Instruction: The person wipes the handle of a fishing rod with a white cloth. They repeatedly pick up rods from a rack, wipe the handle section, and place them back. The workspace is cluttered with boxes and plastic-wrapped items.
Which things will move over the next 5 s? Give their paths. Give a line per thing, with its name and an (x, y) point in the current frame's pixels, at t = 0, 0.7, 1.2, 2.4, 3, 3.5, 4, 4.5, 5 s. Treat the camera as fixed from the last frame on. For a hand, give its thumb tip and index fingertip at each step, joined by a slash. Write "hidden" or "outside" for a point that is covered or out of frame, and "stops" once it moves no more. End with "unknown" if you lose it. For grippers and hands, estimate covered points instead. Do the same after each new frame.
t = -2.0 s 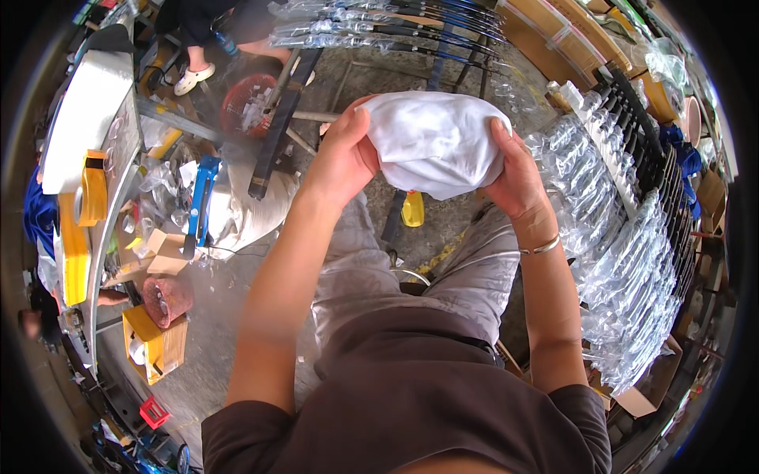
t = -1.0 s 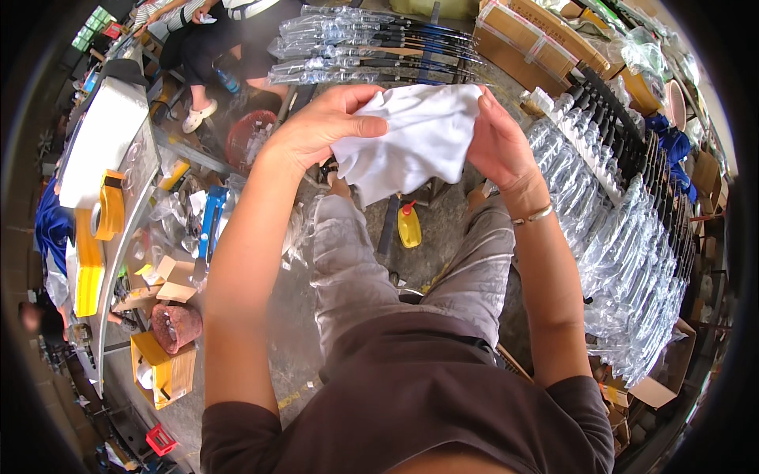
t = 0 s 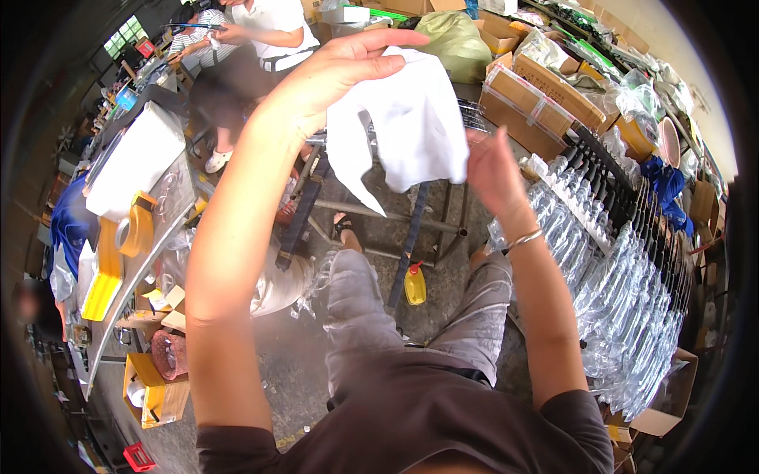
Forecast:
white cloth: (401, 118) (402, 134) (404, 126) (400, 223) (356, 171) (366, 196) (387, 245) (410, 273) (422, 298)
left hand: (405, 66)/(421, 44) (380, 88)/(385, 53) (357, 110)/(348, 93) (355, 217)/(367, 198) (271, 159)/(285, 154) (299, 199)/(303, 189) (338, 230)/(380, 231) (396, 259)/(400, 266) (424, 275)/(423, 279)
right hand: (499, 128)/(462, 131) (480, 125)/(495, 95) (489, 110)/(489, 92) (454, 193)/(444, 189) (433, 125)/(417, 114) (438, 143)/(406, 149) (383, 223)/(366, 222) (422, 251)/(417, 249) (428, 293)/(417, 276)

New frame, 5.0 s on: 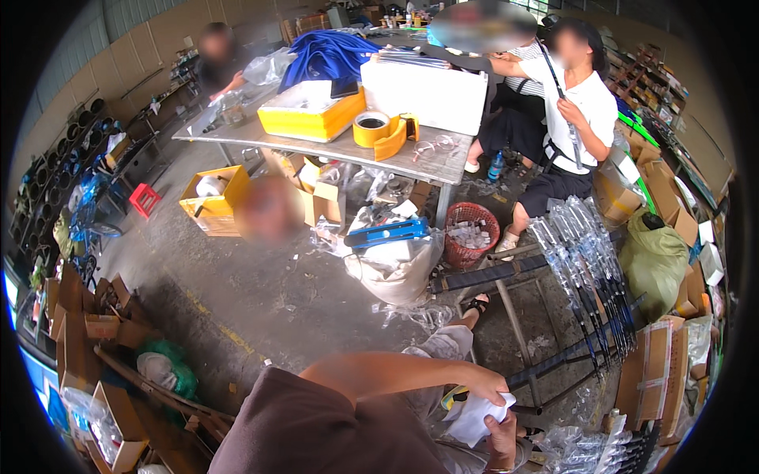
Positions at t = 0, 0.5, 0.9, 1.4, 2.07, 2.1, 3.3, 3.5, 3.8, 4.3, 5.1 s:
white cloth: (477, 417) (485, 416) (495, 427) (472, 424) (477, 427) (478, 427) (474, 410) (472, 410) (455, 418) (477, 396) (477, 410)
left hand: (500, 408)/(494, 408) (509, 382)/(505, 374) (485, 391)/(477, 391) (496, 419)/(497, 412) (505, 416)/(502, 408) (505, 417)/(502, 409) (513, 342)/(511, 347) (482, 348)/(480, 351) (466, 394)/(463, 390) (461, 390)/(460, 380) (490, 345)/(490, 335)
right hand: (486, 420)/(490, 401) (479, 428)/(492, 412) (491, 442)/(500, 431) (483, 428)/(486, 414) (481, 423)/(485, 413) (481, 424)/(485, 414) (472, 411)/(480, 412) (474, 407)/(475, 405) (465, 409)/(467, 405) (472, 392)/(474, 389) (488, 406)/(482, 407)

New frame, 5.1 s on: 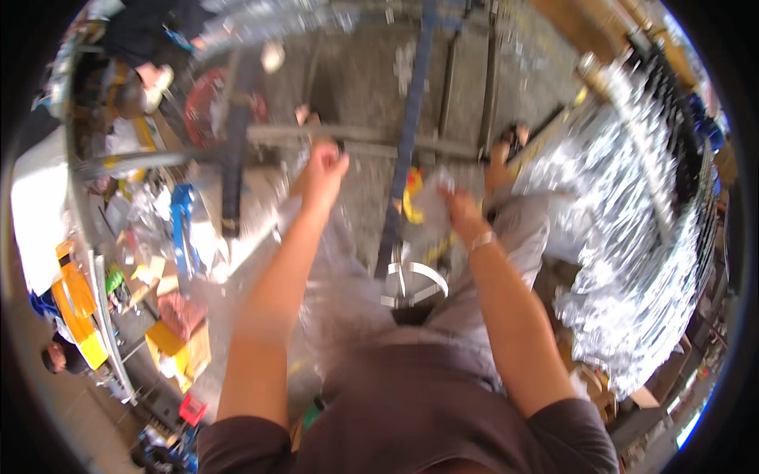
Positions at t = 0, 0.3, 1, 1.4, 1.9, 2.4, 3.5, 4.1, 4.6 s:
white cloth: (436, 199) (422, 245) (460, 238) (467, 227) (433, 188) (398, 267) (514, 278) hidden (601, 308)
black and blue fishing rod with plastic-wrapped handle: (365, 17) (365, 17) (365, 17) (350, 22) hidden hidden hidden outside outside
left hand: (347, 160)/(336, 151) (399, 237)/(392, 207) (375, 42)/(372, 13) (369, 38)/(357, 23) unknown
right hand: (438, 186)/(436, 188) (429, 241)/(423, 233) (463, 211)/(455, 213) (469, 202)/(464, 203) (394, 200)/(414, 161) (358, 285)/(375, 264) (469, 290)/(493, 242) unknown

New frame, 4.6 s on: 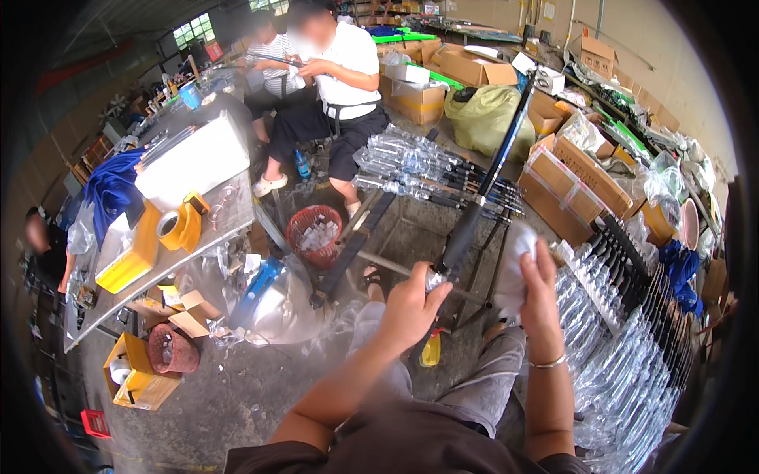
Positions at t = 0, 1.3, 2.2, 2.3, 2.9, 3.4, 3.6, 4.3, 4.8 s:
white cloth: (515, 263) (490, 237) (500, 248) (501, 249) (489, 254) (493, 258) (512, 246) (522, 256) (521, 258)
black and blue fishing rod with plastic-wrapped handle: (460, 237) (467, 261) (472, 268) (472, 268) (480, 258) (483, 257) (484, 264) stops
left hand: (446, 286)/(430, 267) (454, 302)/(441, 284) (460, 311)/(448, 292) (460, 310)/(448, 292) (460, 307)/(450, 289) (451, 294)/(462, 308) (445, 286)/(463, 319) (450, 288)/(458, 333) (453, 285)/(462, 332)
right hand: (514, 253)/(518, 235) (493, 276)/(482, 253) (502, 263)/(496, 239) (502, 264)/(496, 240) (488, 283)/(486, 261) (489, 281)/(493, 258) (489, 269)/(496, 253) (508, 267)/(516, 250) (508, 264)/(515, 250)

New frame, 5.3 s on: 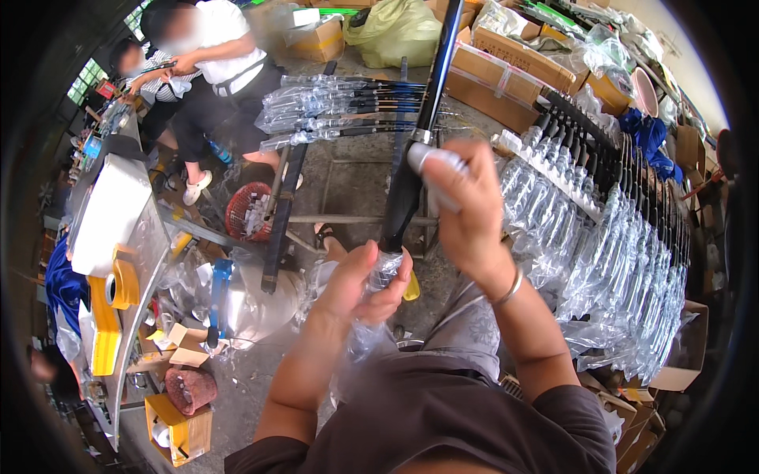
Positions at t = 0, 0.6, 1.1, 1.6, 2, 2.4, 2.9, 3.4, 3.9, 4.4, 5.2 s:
white cloth: (434, 168) (401, 227) (412, 198) (438, 179) (425, 193) (411, 226) (430, 206) (458, 188) (459, 183) (441, 186) (407, 215)
black and blue fishing rod with plastic-wrapped handle: (403, 196) (408, 180) (421, 187) (417, 195) (421, 203) (432, 184) (424, 191) (425, 215) (423, 210) (417, 202) (413, 195)
left hand: (361, 237)/(400, 275) (384, 244)/(401, 257) (401, 251)/(380, 236) (391, 247)/(369, 225) (401, 259)/(381, 239) (401, 255)/(393, 244) (380, 244)/(410, 281) (381, 249)/(399, 300) (381, 250)/(410, 290) (400, 256)/(406, 251) (383, 256)/(363, 244)
right hand: (416, 203)/(414, 181) (418, 229)/(402, 210) (426, 227)/(410, 209) (436, 207)/(422, 185) (438, 212)/(424, 191) (434, 224)/(421, 205) (447, 210)/(434, 185) (442, 211)/(432, 190) (443, 204)/(434, 184) (438, 213)/(423, 186) (431, 223)/(416, 197)

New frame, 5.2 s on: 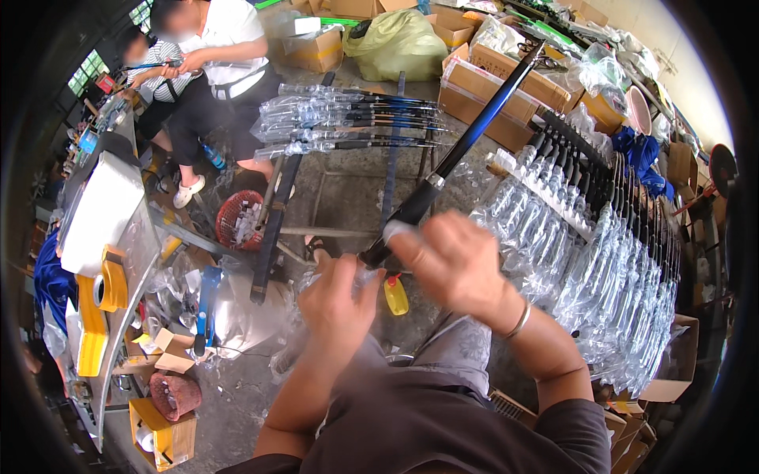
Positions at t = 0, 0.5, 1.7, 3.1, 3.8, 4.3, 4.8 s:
white cloth: (401, 233) (452, 169) (441, 193) (476, 149) (422, 265) (426, 278) (429, 280)
black and blue fishing rod with plastic-wrapped handle: (407, 213) (402, 230) (391, 236) (396, 275) (349, 118) (387, 125) (392, 127)
left hand: (375, 273)/(355, 261) (378, 290)/(376, 281) (376, 294)/(361, 286) (356, 319)/(379, 337) (369, 162)/(373, 172) (405, 164)/(404, 175) (397, 170)/(407, 176)
right hand: (424, 243)/(411, 217) (455, 196)/(432, 170) (456, 208)/(430, 184) (474, 163)/(462, 139) (416, 272)/(415, 253) (415, 278)/(412, 257) (417, 285)/(413, 259)

